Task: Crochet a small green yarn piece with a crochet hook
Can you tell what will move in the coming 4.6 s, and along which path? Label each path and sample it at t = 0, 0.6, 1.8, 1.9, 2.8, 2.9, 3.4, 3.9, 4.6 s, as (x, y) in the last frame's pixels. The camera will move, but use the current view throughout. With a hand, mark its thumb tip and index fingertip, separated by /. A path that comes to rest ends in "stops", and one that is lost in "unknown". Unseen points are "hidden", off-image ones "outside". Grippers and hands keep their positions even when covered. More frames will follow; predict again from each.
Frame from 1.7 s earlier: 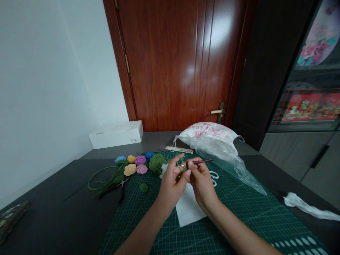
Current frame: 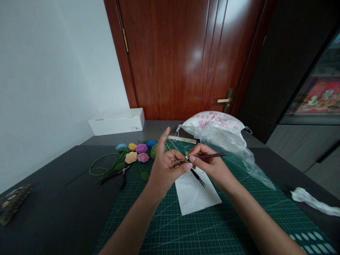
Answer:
dark red-handled crochet hook: (206, 157) (212, 179) (222, 178) (225, 160) (222, 151) (217, 149) (224, 170) (220, 164) (216, 152)
small green crochet piece: (187, 160) (190, 165) (191, 169) (189, 167) (185, 167) (185, 167) (191, 171) stops
left hand: (194, 164)/(167, 130) (191, 160)/(176, 140) (191, 163)/(186, 142) (189, 163)/(186, 141) (186, 162)/(187, 143) (186, 161)/(186, 142) (191, 165)/(192, 145) (194, 167)/(180, 136) (193, 168)/(185, 137)
right hand: (188, 158)/(192, 160) (193, 165)/(192, 167) (199, 163)/(198, 165) (209, 158)/(207, 160) (217, 151)/(212, 156) (214, 147)/(212, 157) (203, 161)/(202, 163) (198, 156)/(202, 161) (203, 150)/(207, 157)

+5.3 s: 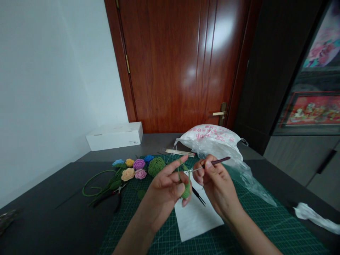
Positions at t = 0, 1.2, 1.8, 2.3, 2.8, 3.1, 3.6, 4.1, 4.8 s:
dark red-handled crochet hook: (209, 164) (224, 188) (213, 201) (214, 164) (209, 176) (211, 166) (222, 191) (210, 166) (214, 164)
small green crochet piece: (186, 191) (189, 196) (191, 193) (180, 199) (197, 194) (193, 194) (191, 203) (178, 196) (178, 200)
left hand: (187, 186)/(188, 157) (190, 188)/(197, 165) (198, 191)/(189, 159) (183, 190)/(197, 169) (201, 196)/(190, 175) (197, 193)/(184, 156) (191, 197)/(194, 164) (180, 187)/(190, 158) (181, 191)/(193, 159)
right hand: (206, 162)/(207, 172) (205, 177)/(203, 179) (195, 175)/(195, 179) (213, 161)/(211, 169) (193, 174)/(196, 175) (198, 166)/(200, 167) (199, 178)/(199, 182) (212, 161)/(210, 170) (213, 162)/(209, 169)

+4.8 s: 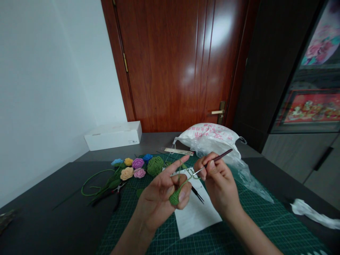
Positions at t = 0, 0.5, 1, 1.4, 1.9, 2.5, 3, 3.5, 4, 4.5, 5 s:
dark red-handled crochet hook: (211, 162) (208, 161) (203, 164) (207, 163) (211, 177) (209, 166) (214, 197) (204, 163) (218, 170) (208, 207) (205, 163)
small green crochet piece: (175, 198) (193, 202) (190, 195) (189, 207) (187, 200) (172, 204) (181, 203) (175, 202) (175, 202) (187, 203) (171, 203)
left hand: (177, 189)/(190, 158) (193, 197)/(190, 157) (193, 183)/(177, 153) (190, 185)/(178, 151) (189, 180)/(173, 151) (184, 185)/(187, 157) (192, 184)/(188, 160) (187, 183)/(186, 156) (187, 185)/(191, 161) (194, 184)/(181, 155) (186, 188)/(191, 160)
right hand: (210, 160)/(206, 167) (205, 158)/(205, 169) (199, 162)/(197, 171) (204, 162)/(200, 168) (189, 173)/(194, 180) (207, 163)/(205, 172) (192, 178)/(190, 182) (200, 160)/(203, 171) (205, 168)/(203, 172) (189, 175)/(191, 180) (205, 157)/(206, 169)

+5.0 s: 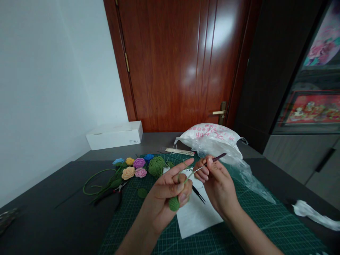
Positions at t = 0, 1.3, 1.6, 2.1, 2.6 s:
dark red-handled crochet hook: (208, 164) (206, 168) (210, 167) (210, 196) (216, 165)
small green crochet piece: (174, 203) (188, 207) (192, 181) (184, 195) (182, 203)
left hand: (190, 188)/(193, 160) (199, 189)/(187, 156) (193, 178)/(183, 153) (191, 176)/(177, 154) (190, 184)/(187, 157)
right hand: (208, 158)/(209, 169) (194, 169)/(198, 171) (195, 167)/(199, 169) (191, 177)/(190, 180) (208, 165)/(206, 170)

